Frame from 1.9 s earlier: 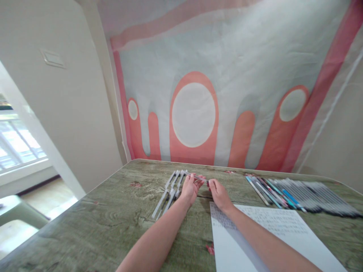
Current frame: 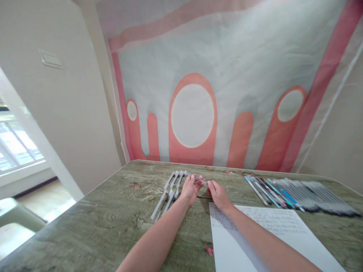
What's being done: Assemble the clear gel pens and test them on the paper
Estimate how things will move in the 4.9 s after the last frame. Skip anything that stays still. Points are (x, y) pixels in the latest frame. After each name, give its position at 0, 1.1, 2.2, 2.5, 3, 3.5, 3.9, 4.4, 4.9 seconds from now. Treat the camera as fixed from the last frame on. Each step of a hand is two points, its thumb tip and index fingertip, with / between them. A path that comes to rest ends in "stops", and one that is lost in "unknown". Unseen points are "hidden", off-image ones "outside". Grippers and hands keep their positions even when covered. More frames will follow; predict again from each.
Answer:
clear gel pen with black end: (200, 181) (212, 189) (299, 221) (301, 227) stops
left hand: (194, 176)/(195, 176) (209, 182)/(210, 183) (228, 225)/(225, 202) stops
right hand: (210, 183)/(208, 191) (212, 183)/(208, 175) (275, 220)/(275, 222) (281, 228)/(285, 235) (282, 229)/(284, 236) stops

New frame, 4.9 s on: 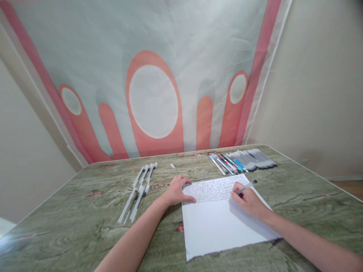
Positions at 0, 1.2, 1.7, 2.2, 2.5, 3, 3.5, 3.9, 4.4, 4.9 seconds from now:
clear gel pen with black end: (244, 188) (209, 167) (210, 167) (205, 170) (200, 169) stops
left hand: (195, 203)/(192, 185) (173, 178)/(174, 175) (165, 171)/(165, 171) (188, 173)/(184, 173) stops
right hand: (233, 193)/(236, 197) (203, 165)/(201, 168) (203, 165)/(201, 168) (200, 169)/(199, 168) (203, 167)/(198, 169) (200, 169)/(195, 170) stops

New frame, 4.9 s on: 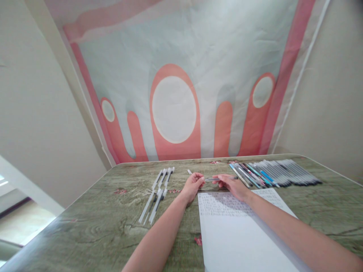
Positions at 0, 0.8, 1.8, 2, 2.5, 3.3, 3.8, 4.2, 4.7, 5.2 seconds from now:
clear gel pen with black end: (220, 179) (219, 178) (219, 178) (218, 178) (218, 187) (209, 191) (209, 188) (210, 187) (211, 187) (207, 183)
small clear pen cap: (189, 172) (189, 172) (190, 174) (191, 174) (191, 178) (195, 181) (198, 178) (199, 176) (201, 176) (198, 173)
left hand: (204, 178)/(202, 178) (199, 175)/(200, 175) (190, 178)/(193, 176) (190, 174)/(193, 171) (191, 176)/(187, 172) (196, 176)/(193, 173) (198, 175)/(196, 172) (200, 174)/(198, 172) (201, 174)/(200, 172) (201, 174)/(197, 169)
right hand: (220, 177)/(214, 177) (221, 176)/(215, 176) (223, 173)/(215, 177) (222, 174)/(215, 177) (215, 189)/(208, 187) (211, 197)/(203, 192) (212, 194)/(204, 189) (213, 194)/(205, 188) (213, 193)/(205, 188) (211, 191)/(206, 188)

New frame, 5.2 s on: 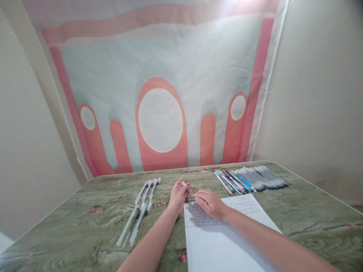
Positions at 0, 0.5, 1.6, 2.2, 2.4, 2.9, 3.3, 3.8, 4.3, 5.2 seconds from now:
clear gel pen with black end: (193, 193) (218, 180) (220, 179) (220, 179) (220, 179) (220, 179) hidden hidden hidden hidden
small clear pen cap: (184, 184) (213, 175) (216, 175) (216, 175) (216, 175) hidden hidden hidden hidden hidden
white paper sheet with handwriting: (229, 235) (229, 235) (229, 235) (229, 235) (229, 235) (229, 235) (229, 235) (229, 235) (229, 235) (203, 222)
clear gel pen barrel: (155, 187) (155, 187) (155, 187) (155, 187) (155, 187) (156, 187) (157, 187) (161, 186) (162, 188) (166, 192)
left hand: (187, 185)/(183, 180) (193, 188)/(188, 181) (195, 189)/(191, 184) (195, 191)/(192, 186) (195, 191)/(192, 186) (157, 187)/(160, 187) (154, 190)/(156, 188) (157, 191)/(159, 189) (161, 194)/(162, 193) (165, 200)/(165, 196)
right hand: (197, 202)/(192, 199) (221, 185)/(218, 182) (218, 182)/(222, 174) unknown

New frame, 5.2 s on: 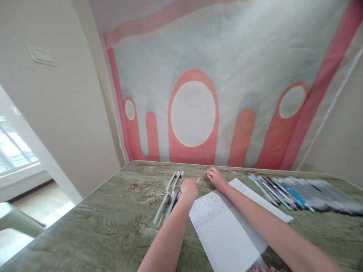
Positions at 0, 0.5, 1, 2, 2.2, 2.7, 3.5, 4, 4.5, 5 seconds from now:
white paper sheet with handwriting: (238, 224) (282, 265) (300, 269) (303, 264) stops
clear gel pen barrel: (195, 184) (214, 187) (258, 226) (214, 183) (212, 183) (189, 177) (208, 179) (212, 182) stops
thin black ink refill: hidden hidden (269, 184) (222, 187) (220, 187) (218, 184) (220, 185) hidden hidden hidden
left hand: (194, 191)/(194, 187) (215, 195)/(215, 193) (261, 233)/(262, 229) (218, 183)/(214, 183) (217, 183)/(213, 183) (192, 176)/(190, 176) (210, 178)/(209, 179) (215, 182)/(216, 182) stops
right hand: (209, 176)/(205, 174) (250, 190)/(245, 186) (270, 186)/(268, 182) (230, 187)/(234, 194) (226, 191)/(228, 194) (229, 190)/(231, 194) (228, 188)/(232, 193) (235, 179)/(232, 187) (224, 193)/(225, 195) (225, 194)/(226, 195)

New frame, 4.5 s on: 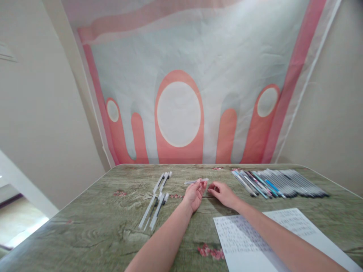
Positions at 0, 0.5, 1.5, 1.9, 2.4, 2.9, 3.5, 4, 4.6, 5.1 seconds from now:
right hand: (209, 190)/(210, 192) (211, 191)/(211, 192) (221, 176)/(219, 174) (215, 181)/(213, 182) (213, 184)/(211, 180) (213, 184)/(211, 182) (214, 184)/(212, 185) (214, 184)/(213, 183) (214, 184)/(214, 187) (215, 183)/(216, 190)

